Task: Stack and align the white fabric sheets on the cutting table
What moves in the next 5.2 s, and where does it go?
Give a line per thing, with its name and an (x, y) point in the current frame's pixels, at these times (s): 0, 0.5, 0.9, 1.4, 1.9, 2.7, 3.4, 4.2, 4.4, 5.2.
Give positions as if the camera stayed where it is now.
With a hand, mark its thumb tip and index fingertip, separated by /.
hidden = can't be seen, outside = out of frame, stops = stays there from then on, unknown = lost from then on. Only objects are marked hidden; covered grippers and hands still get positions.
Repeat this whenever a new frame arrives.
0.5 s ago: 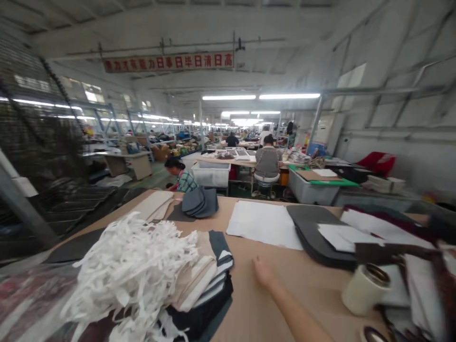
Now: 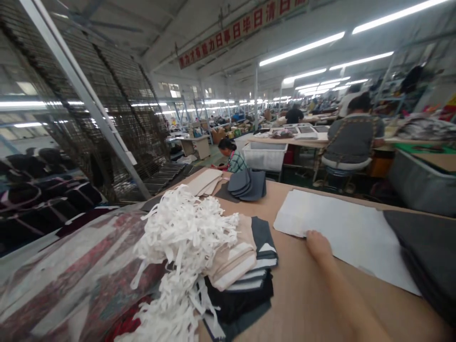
white fabric sheet with dark gray edge: (338, 231) outside hidden hidden hidden hidden hidden hidden hidden hidden
right hand: (312, 238)/(309, 239) outside unknown

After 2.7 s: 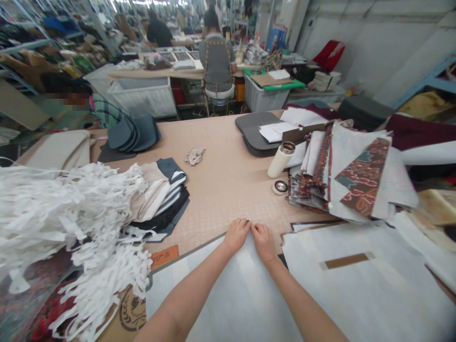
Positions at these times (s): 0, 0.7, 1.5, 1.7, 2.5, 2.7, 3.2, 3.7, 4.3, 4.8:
white fabric sheet with dark gray edge: (229, 298) (236, 304) (235, 310) (237, 308) (238, 314) (239, 311) (239, 310) (229, 323) (223, 328) (218, 329)
left hand: (249, 229)/(251, 224) (252, 231)/(255, 229) (247, 229)/(249, 227) (236, 229)/(237, 225) (236, 232)/(238, 231) (233, 230)/(236, 226) (232, 230)/(235, 229) (211, 249)/(215, 246) (200, 243)/(204, 241) (189, 249)/(193, 246)
right hand: (254, 232)/(249, 225) (260, 234)/(256, 231) (259, 236)/(255, 235) (256, 224)/(253, 226) (250, 226)/(245, 225) (254, 219)/(248, 217) (249, 223)/(244, 222) (254, 230)/(246, 227) (228, 233)/(226, 233) (201, 246)/(197, 243)

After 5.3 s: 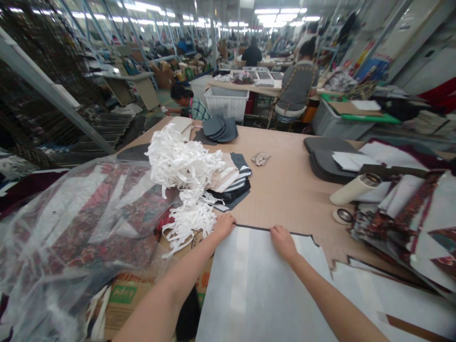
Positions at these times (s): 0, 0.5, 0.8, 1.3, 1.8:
left hand: (235, 224)/(236, 225) (233, 223)/(232, 217) (229, 224)/(231, 222) (228, 227)/(231, 222) (226, 225)/(228, 225)
right hand: (272, 234)/(269, 233) (251, 218)/(248, 218) (238, 225)/(234, 221) (237, 226)/(231, 219) (240, 220)/(236, 215)

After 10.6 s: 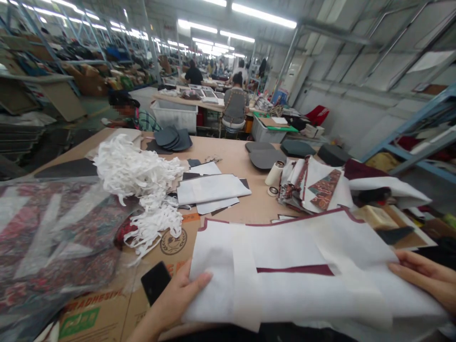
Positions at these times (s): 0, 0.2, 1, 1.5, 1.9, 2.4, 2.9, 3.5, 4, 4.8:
white fabric sheet with maroon edge and slot: (296, 283) (264, 265) (246, 259) (247, 256) (247, 255) (248, 256) (248, 256) (249, 257) stops
left hand: (209, 274)/(211, 257) (210, 247)/(209, 240) (260, 220)/(262, 218) (263, 216)/(265, 213) (262, 216)/(263, 214) (265, 216)/(265, 217) (265, 217)/(267, 217) (262, 215)/(264, 215) (253, 212)/(253, 214) (249, 219)/(250, 218)
right hand: (383, 262)/(383, 253) (312, 235)/(306, 230) (267, 216)/(264, 216) (267, 218)/(264, 216) (266, 218)/(263, 215) (271, 220)/(267, 219) (270, 221)/(267, 219) (269, 223)/(265, 223) (265, 218)/(261, 216) (262, 217)/(257, 215)

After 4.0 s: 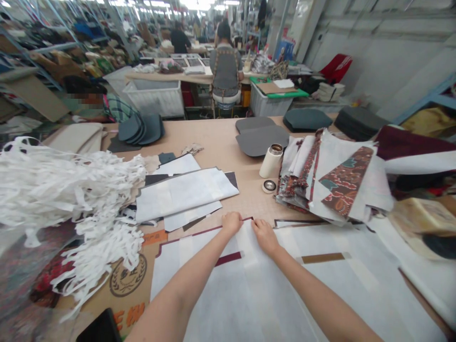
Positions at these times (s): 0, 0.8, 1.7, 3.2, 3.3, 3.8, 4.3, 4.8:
white fabric sheet with maroon edge and slot: (232, 290) (233, 290) (221, 300) (216, 302) stops
left hand: (239, 221)/(240, 221) (233, 231)/(235, 228) (201, 238)/(204, 236) (183, 247)/(188, 244) (182, 247)/(187, 243) (184, 243)/(185, 240) (187, 237)/(188, 238) (189, 243)/(192, 241)
right hand: (256, 227)/(251, 224) (251, 227)/(244, 224) (234, 231)/(228, 229) (201, 242)/(195, 240) (208, 240)/(202, 238) (209, 235)/(207, 233) (203, 229)/(203, 233) (201, 241)/(196, 238)

